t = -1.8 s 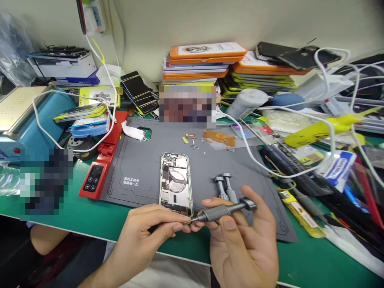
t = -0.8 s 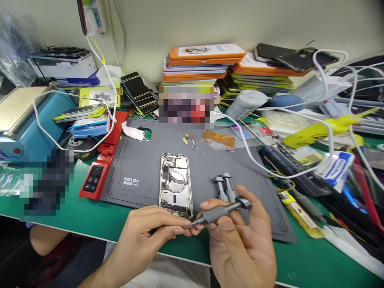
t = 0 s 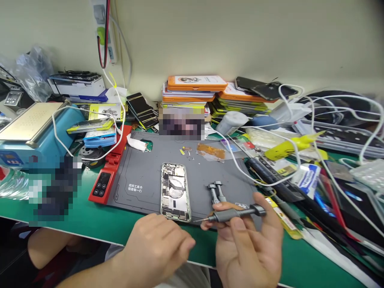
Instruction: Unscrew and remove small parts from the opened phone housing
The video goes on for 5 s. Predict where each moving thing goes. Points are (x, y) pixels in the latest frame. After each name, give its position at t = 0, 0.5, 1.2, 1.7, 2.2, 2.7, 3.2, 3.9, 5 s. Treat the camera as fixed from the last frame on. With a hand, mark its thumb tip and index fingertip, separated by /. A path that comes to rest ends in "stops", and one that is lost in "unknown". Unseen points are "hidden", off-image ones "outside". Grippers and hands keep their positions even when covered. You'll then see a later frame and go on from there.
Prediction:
gray precision screwdriver: (233, 214) (218, 198) (195, 206) (189, 206) (185, 206) (187, 204) (184, 204) (185, 209) (206, 228)
left hand: (190, 236)/(191, 244) (187, 258)/(192, 249) (177, 260)/(194, 248) (177, 261)/(193, 250) (178, 264)/(187, 249) (120, 177)/(131, 181) (131, 180)/(140, 183) (113, 209)/(114, 222) (184, 218)/(180, 234)
right hand: (236, 214)/(254, 193) (207, 201)/(235, 183) (191, 212)/(200, 196) (193, 216)/(194, 201) (195, 211)/(196, 202) (195, 207)/(194, 194) (194, 207)/(190, 194) (191, 216)/(196, 200) (187, 222)/(184, 221)

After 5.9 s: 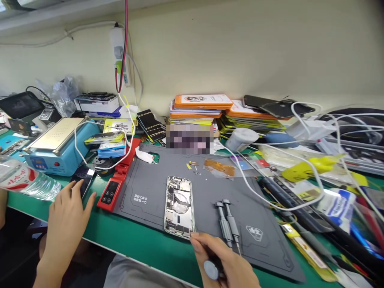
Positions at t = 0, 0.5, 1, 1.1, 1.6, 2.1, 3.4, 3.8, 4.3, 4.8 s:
gray precision screwdriver: (210, 267) (210, 268) (210, 268) (210, 268) (205, 262) (201, 261) (222, 249) (196, 228) (186, 229) (236, 210)
black smartphone: (80, 184) (82, 181) (83, 177) (96, 175) (127, 179) (181, 124) (201, 94) stops

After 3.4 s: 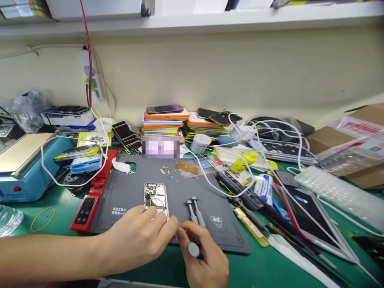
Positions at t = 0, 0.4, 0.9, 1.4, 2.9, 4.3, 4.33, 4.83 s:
gray precision screwdriver: (192, 246) (170, 232) (162, 236) (200, 207) (187, 228) (183, 224) stops
left hand: (170, 227)/(166, 228) (154, 216)/(152, 222) (152, 224)/(152, 218) (144, 232)/(137, 251) (159, 239)/(168, 238) (156, 242)/(166, 238) (156, 242)/(166, 239) (156, 250)/(168, 241)
right hand: (180, 229)/(176, 227) (162, 221)/(160, 231) (164, 226)/(153, 227) (196, 210)/(211, 186) (184, 228)/(202, 210) (190, 224)/(196, 201) stops

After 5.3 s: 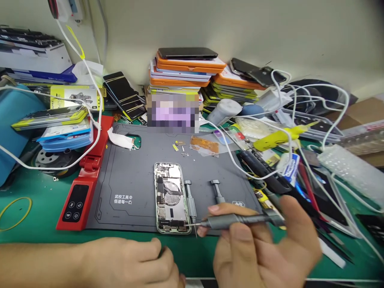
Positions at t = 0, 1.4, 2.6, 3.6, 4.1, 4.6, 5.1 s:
gray precision screwdriver: (235, 222) (220, 235) (205, 234) (204, 237) (251, 236) (227, 189) (211, 192)
gray precision screwdriver: (219, 195) (219, 195) (219, 195) (219, 195) (219, 195) (219, 195) (208, 208)
left hand: outside/(183, 280) (172, 276)/(177, 258) (168, 267)/(171, 247) (167, 232)/(174, 223) (164, 229)/(172, 224) (163, 229)/(168, 226) (163, 229)/(167, 226)
right hand: (235, 220)/(282, 202) (211, 229)/(244, 225) (209, 235)/(215, 223) (221, 239)/(221, 231) (260, 233)/(294, 222) (219, 182)/(223, 174) (197, 196)/(198, 200)

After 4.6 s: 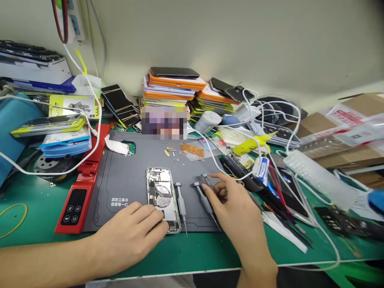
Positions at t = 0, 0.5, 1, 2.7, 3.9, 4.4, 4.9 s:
gray precision screwdriver: (211, 189) (198, 192) (184, 195) stops
gray precision screwdriver: (205, 202) (195, 204) (228, 203) hidden (205, 216) (214, 212) (216, 219)
right hand: (204, 182)/(208, 176) (186, 196)/(188, 200) (218, 199)/(216, 196) unknown

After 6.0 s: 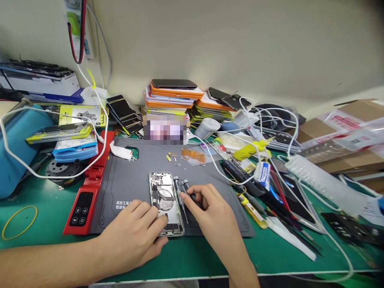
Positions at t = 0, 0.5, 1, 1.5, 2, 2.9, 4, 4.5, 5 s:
gray precision screwdriver: (187, 194) (214, 222) (190, 221) (182, 223) (187, 224) (201, 229) (206, 238) (204, 241) (207, 217)
left hand: (164, 235)/(163, 223) (166, 234)/(164, 224) (169, 234)/(162, 234) (164, 231)/(162, 232) (166, 231)/(165, 230) (165, 231)/(162, 238) (170, 234)/(168, 234) (173, 238)/(170, 237) (177, 225)/(174, 228)
right hand: (182, 190)/(188, 197) (207, 220)/(232, 206) (188, 227)/(192, 210) (184, 227)/(182, 216) (182, 228)/(195, 214) (193, 230)/(205, 214) (193, 235)/(212, 221) (199, 244)/(226, 233) (198, 218)/(205, 207)

